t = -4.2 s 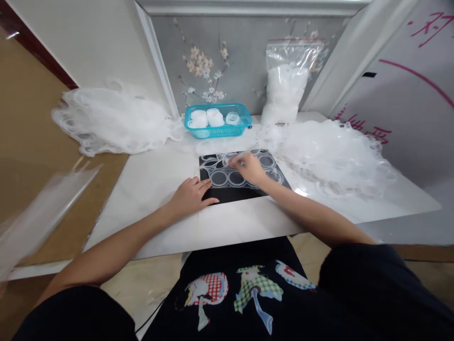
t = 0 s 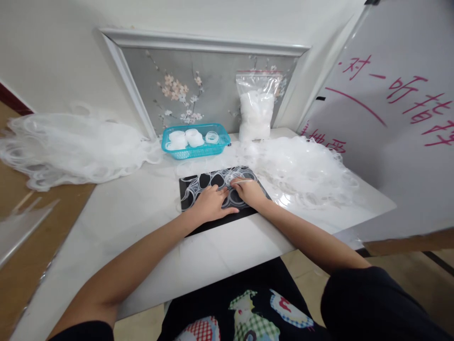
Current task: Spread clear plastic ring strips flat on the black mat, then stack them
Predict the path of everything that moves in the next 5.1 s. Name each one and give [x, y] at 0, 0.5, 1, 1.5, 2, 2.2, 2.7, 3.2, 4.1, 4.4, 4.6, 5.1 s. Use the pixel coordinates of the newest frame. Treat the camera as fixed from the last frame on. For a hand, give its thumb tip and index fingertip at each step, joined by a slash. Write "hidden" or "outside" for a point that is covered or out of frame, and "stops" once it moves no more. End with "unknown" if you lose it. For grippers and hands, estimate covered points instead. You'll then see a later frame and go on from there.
white-handled craft knife: [243, 181] [260, 175] [261, 175] [261, 175] [286, 135] [293, 161] [266, 191] [259, 195] [244, 202] [244, 172] [249, 170] [244, 187]
left hand: [238, 210]/[229, 193] [250, 200]/[240, 189] [254, 205]/[246, 189] [254, 205]/[245, 190] [255, 209]/[246, 190] [260, 218]/[254, 199] [267, 227]/[257, 204] [268, 234]/[258, 206] [236, 238]/[228, 214] [238, 241]/[227, 212] [231, 232]/[226, 213] [229, 228]/[224, 211]
right hand: [234, 184]/[230, 185] [253, 175]/[251, 179] [251, 179]/[248, 181] [252, 179]/[249, 180] [276, 142]/[272, 142] [271, 166]/[267, 168] [259, 194]/[255, 197] unknown

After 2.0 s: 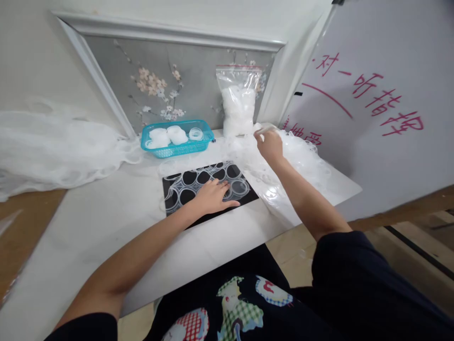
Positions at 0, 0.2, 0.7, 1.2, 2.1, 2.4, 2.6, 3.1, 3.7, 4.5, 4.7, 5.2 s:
white-handled craft knife: [265, 131] [271, 155] [249, 186] [242, 190] [228, 198] [227, 169] [232, 166] [227, 183] [221, 203] [238, 189] [242, 188] [275, 132]
left hand: [239, 203]/[231, 185] [244, 211]/[238, 193] [251, 219]/[241, 199] [252, 226]/[242, 200] [222, 233]/[213, 210] [223, 236]/[212, 209] [217, 228]/[211, 210] [215, 224]/[209, 208] [214, 225]/[209, 208] [232, 222]/[226, 206] [232, 221]/[225, 204] [227, 239]/[226, 211]
right hand: [256, 137]/[253, 137] [252, 161]/[249, 163] [242, 189]/[239, 192] unknown

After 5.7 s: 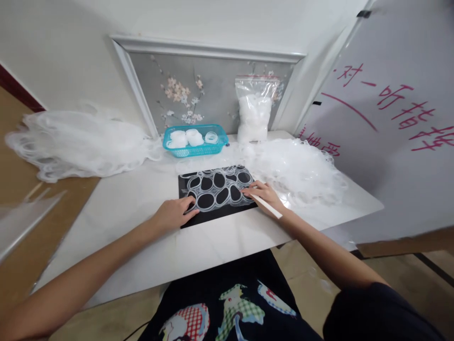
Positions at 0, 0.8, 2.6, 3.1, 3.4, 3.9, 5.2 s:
white-handled craft knife: [266, 205] [325, 62] hidden [232, 173] [232, 152] [224, 161] [193, 202]
clear plastic ring sheet: [219, 188] [210, 135] [218, 197] [217, 195] [217, 192] [212, 194] [217, 192]
left hand: [197, 210]/[193, 207] [140, 76]/[117, 84] [180, 231]/[185, 223] [173, 172]/[173, 174] [171, 154]/[172, 155] [182, 188]/[178, 185] [184, 226]/[186, 213]
right hand: [246, 195]/[240, 195] [301, 57]/[291, 65] unknown

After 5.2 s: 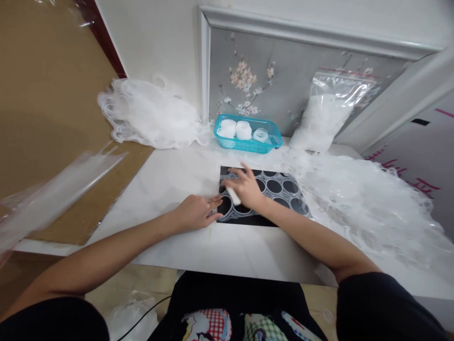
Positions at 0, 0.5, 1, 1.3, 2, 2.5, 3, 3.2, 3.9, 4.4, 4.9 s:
white-handled craft knife: [232, 193] [277, 179] [277, 179] [278, 184] [300, 180] [293, 185] [341, 173] [340, 173] [348, 177] [342, 175] [315, 169]
clear plastic ring sheet: [261, 191] [265, 191] [271, 190] [270, 190] [276, 182] [274, 184] [283, 181] [288, 186] [305, 187] [308, 186] [300, 186]
left hand: [219, 214]/[222, 202] [247, 213]/[247, 196] [252, 207]/[252, 195] [253, 208]/[253, 194] [270, 204]/[270, 191] [272, 207]/[271, 193] [282, 203]/[278, 194] [288, 191]/[284, 183] [288, 172]/[284, 169] [281, 154]/[275, 165] [283, 167]/[269, 161]
right hand: [232, 177]/[224, 180] [261, 183]/[258, 188] [259, 184]/[257, 186] [259, 188]/[255, 189] [282, 183]/[277, 186] [275, 188]/[270, 189] [317, 170]/[308, 174] [314, 167]/[305, 169] [314, 171]/[305, 172] [326, 168]/[319, 168] [297, 164]/[290, 162]

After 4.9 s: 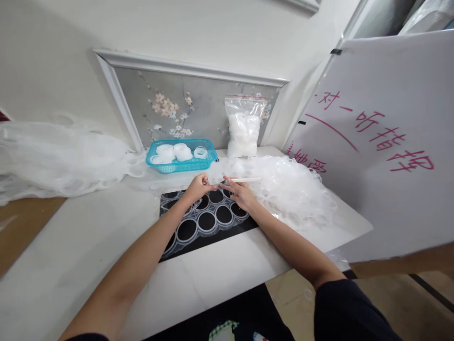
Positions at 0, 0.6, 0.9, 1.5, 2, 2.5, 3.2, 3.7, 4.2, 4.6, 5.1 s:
white-handled craft knife: [243, 180] [233, 185] [231, 186] [247, 183] [258, 191] [270, 190] [263, 195] [260, 194] [255, 191] [265, 180] [241, 189]
loose clear plastic rings: hidden hidden [196, 201] [213, 194] [227, 196] [243, 202] [240, 213] [237, 215] [236, 210] hidden hidden
left hand: [219, 185]/[207, 183] [213, 190]/[212, 193] [205, 182]/[205, 186] [217, 165]/[212, 182] [233, 173]/[226, 187] [237, 208]/[232, 209] [237, 212]/[237, 214] [241, 207]/[236, 215] [237, 192]/[230, 204] [222, 207]/[225, 207] [226, 217]/[228, 212]
right hand: [227, 180]/[224, 179] [217, 192]/[215, 192] [216, 194]/[213, 193] [232, 190]/[226, 189] [250, 199]/[245, 197] [264, 200]/[257, 201] [259, 206]/[248, 208] [255, 207]/[244, 210] [254, 203]/[247, 207] [241, 183]/[239, 185] [232, 193]/[230, 196]

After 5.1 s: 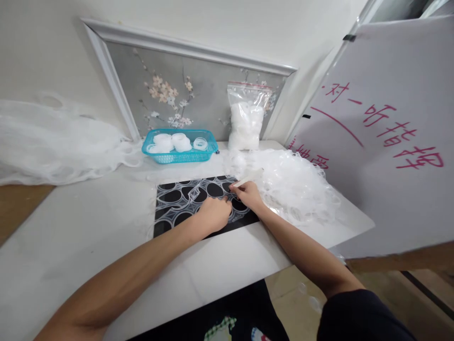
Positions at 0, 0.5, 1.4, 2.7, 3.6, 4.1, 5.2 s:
white-handled craft knife: [241, 183] [238, 187] hidden [187, 264] [207, 213] [209, 219] [253, 196]
clear plastic ring sheet: [201, 201] [201, 201] hidden [204, 214] [204, 210] [204, 211] [201, 209]
right hand: [231, 186]/[230, 189] [230, 190]/[228, 192] [258, 174]/[260, 175] [170, 253]/[161, 256] [186, 236]/[186, 237] [189, 237]/[187, 239] [225, 199]/[222, 198]

